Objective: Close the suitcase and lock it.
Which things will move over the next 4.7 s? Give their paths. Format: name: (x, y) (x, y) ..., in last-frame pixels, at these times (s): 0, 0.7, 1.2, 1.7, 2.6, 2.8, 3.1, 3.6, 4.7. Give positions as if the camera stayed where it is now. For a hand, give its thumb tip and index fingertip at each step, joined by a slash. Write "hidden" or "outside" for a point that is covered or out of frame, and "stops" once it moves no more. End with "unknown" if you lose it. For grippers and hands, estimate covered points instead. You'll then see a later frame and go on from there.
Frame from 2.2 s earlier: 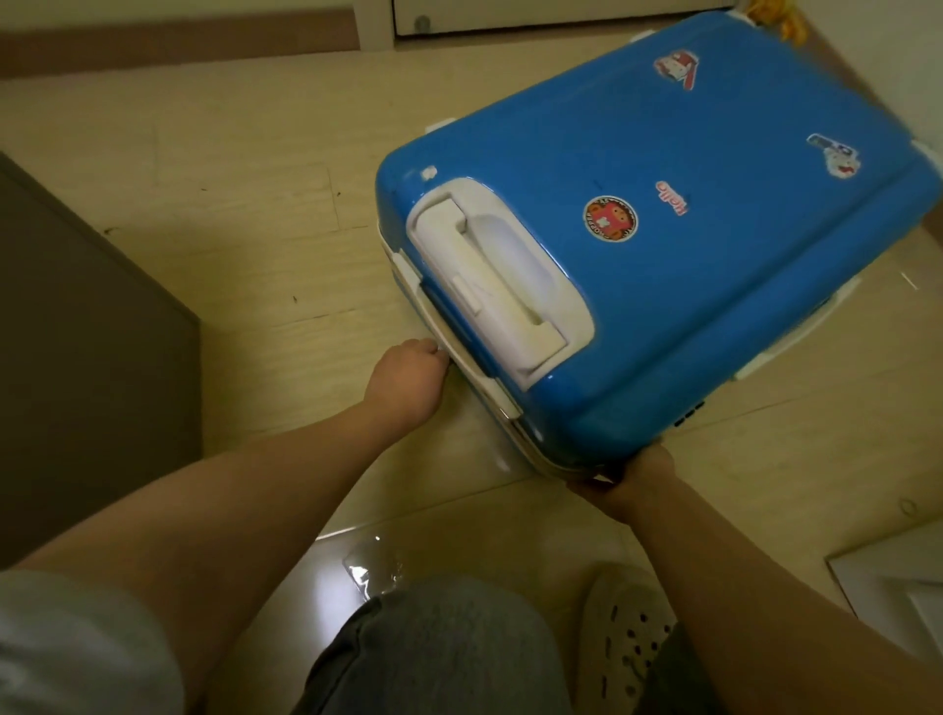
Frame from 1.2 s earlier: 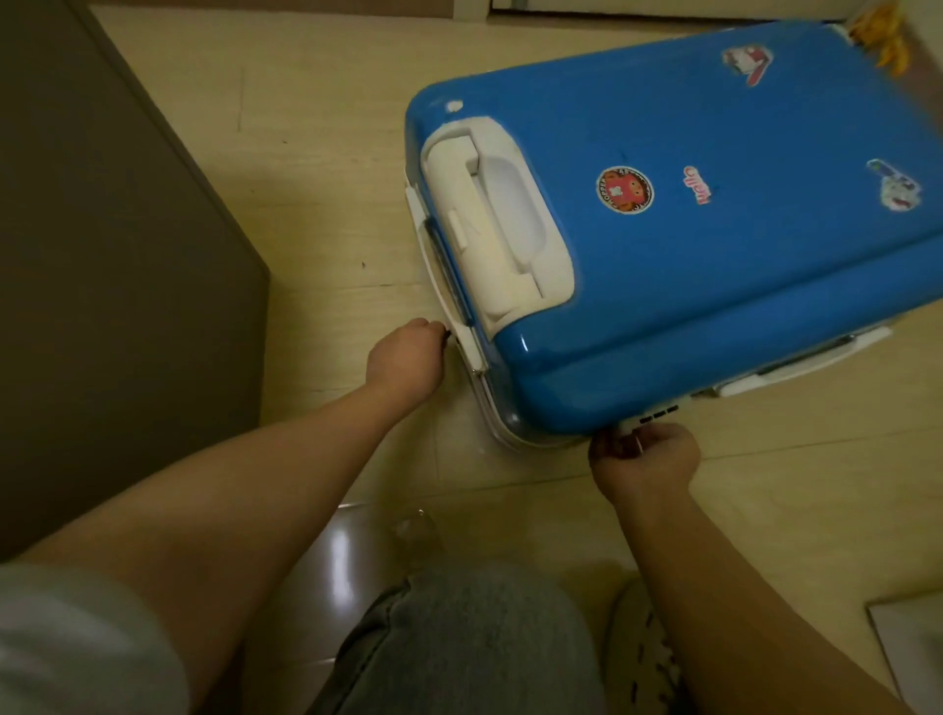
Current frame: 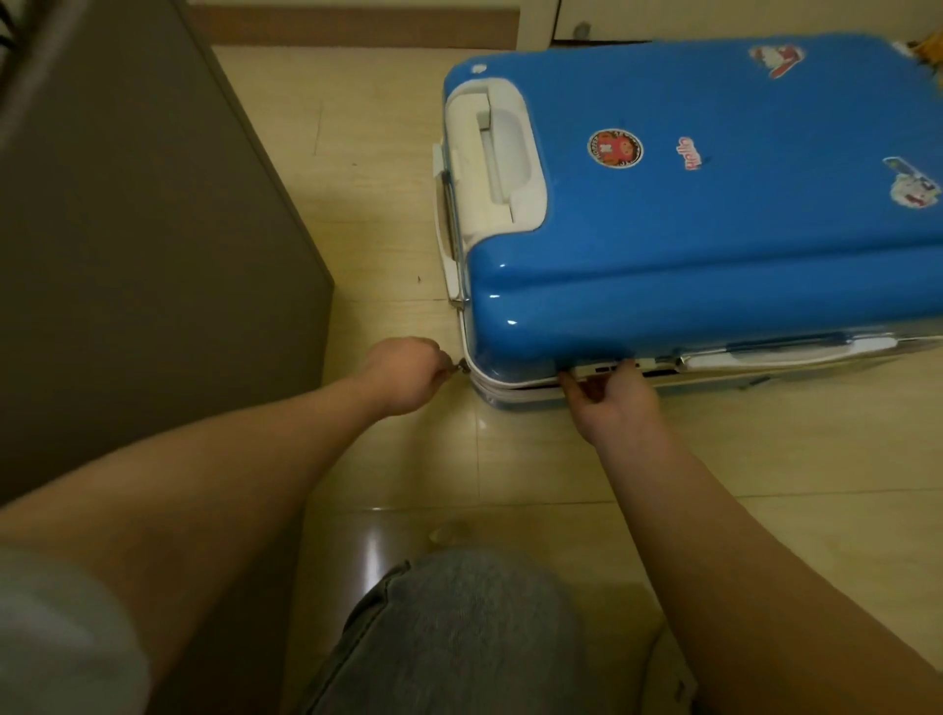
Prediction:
blue hard-shell suitcase with stickers: (693, 214) (680, 210) (690, 213) (702, 218) (678, 225) (680, 223) (665, 217) (659, 211) (673, 220)
left hand: (453, 357)/(454, 356) (462, 389)/(453, 391) (509, 391)/(504, 396) (528, 402)/(519, 398) (840, 347)/(843, 350) (808, 353)/(815, 356) (735, 365)/(745, 372) (723, 359)/(731, 366) (723, 370)/(728, 373)
right hand: (597, 353)/(595, 356) (587, 340)/(579, 347) (562, 348)/(534, 361) (708, 391)/(691, 395) (920, 343)/(934, 321) (930, 355)/(923, 332) (901, 363)/(887, 348) (896, 379)/(882, 387) (860, 450)/(852, 455)

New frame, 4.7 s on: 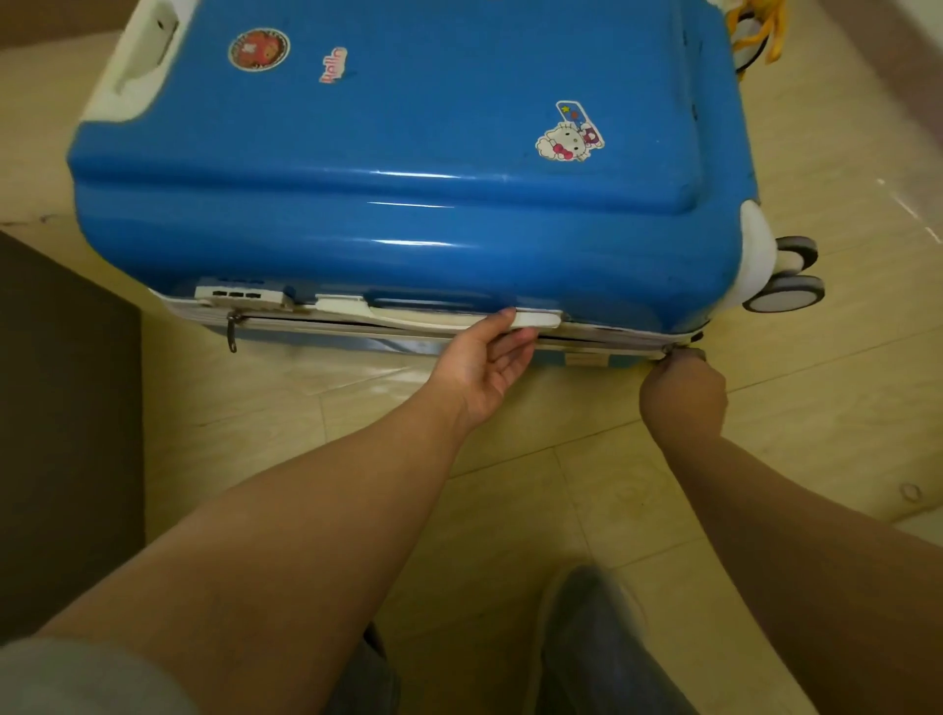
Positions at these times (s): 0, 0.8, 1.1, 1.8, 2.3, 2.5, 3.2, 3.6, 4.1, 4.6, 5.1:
blue hard-shell suitcase with stickers: (427, 162) (432, 166) (446, 163) (456, 167) (460, 166) (455, 164) (443, 169) (450, 151) (466, 153) outside hidden
left hand: (518, 316)/(521, 317) (544, 313)/(545, 313) (543, 335)/(544, 344) (271, 348)/(272, 354) (434, 367)/(435, 369) (397, 363)/(405, 373) (117, 206)/(110, 198) (139, 86)/(117, 100) (181, 108)/(127, 120) outside unknown
right hand: (673, 363)/(675, 369) (610, 358)/(607, 360) (534, 362)/(534, 360) (524, 367)/(527, 363) (446, 358)/(447, 368) (426, 323)/(440, 353) (369, 272)/(379, 301) (296, 191)/(310, 202) (335, 139)/(342, 145) outside unknown

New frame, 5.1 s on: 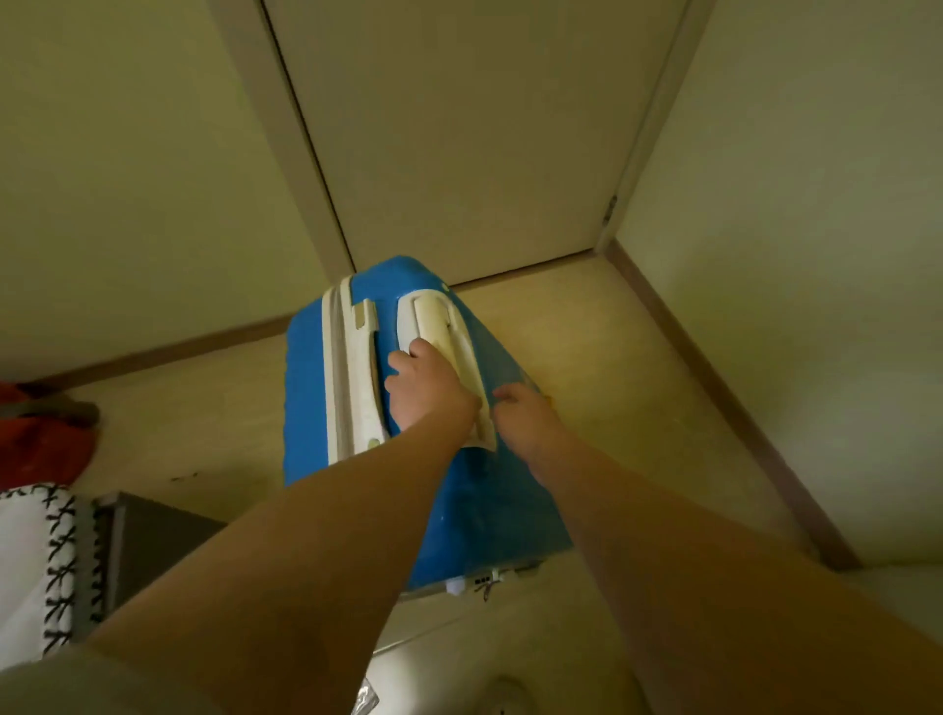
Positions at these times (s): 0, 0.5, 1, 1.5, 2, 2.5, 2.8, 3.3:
blue hard-shell suitcase with stickers: (427, 435) (537, 390) (537, 399) (515, 368) (521, 361) (604, 378) (716, 406) (880, 408)
left hand: (472, 394)/(416, 353) (634, 387)/(603, 354) (611, 347)/(624, 334) (522, 384)/(598, 358) (510, 392)/(604, 362) (687, 368)/(705, 374) (805, 387)/(815, 389) outside
right hand: (495, 407)/(486, 391) (623, 401)/(623, 415) (605, 387)/(610, 400) (596, 369)/(624, 369) (519, 371)/(603, 374) (682, 373)/(691, 390) (799, 394)/(803, 405) outside

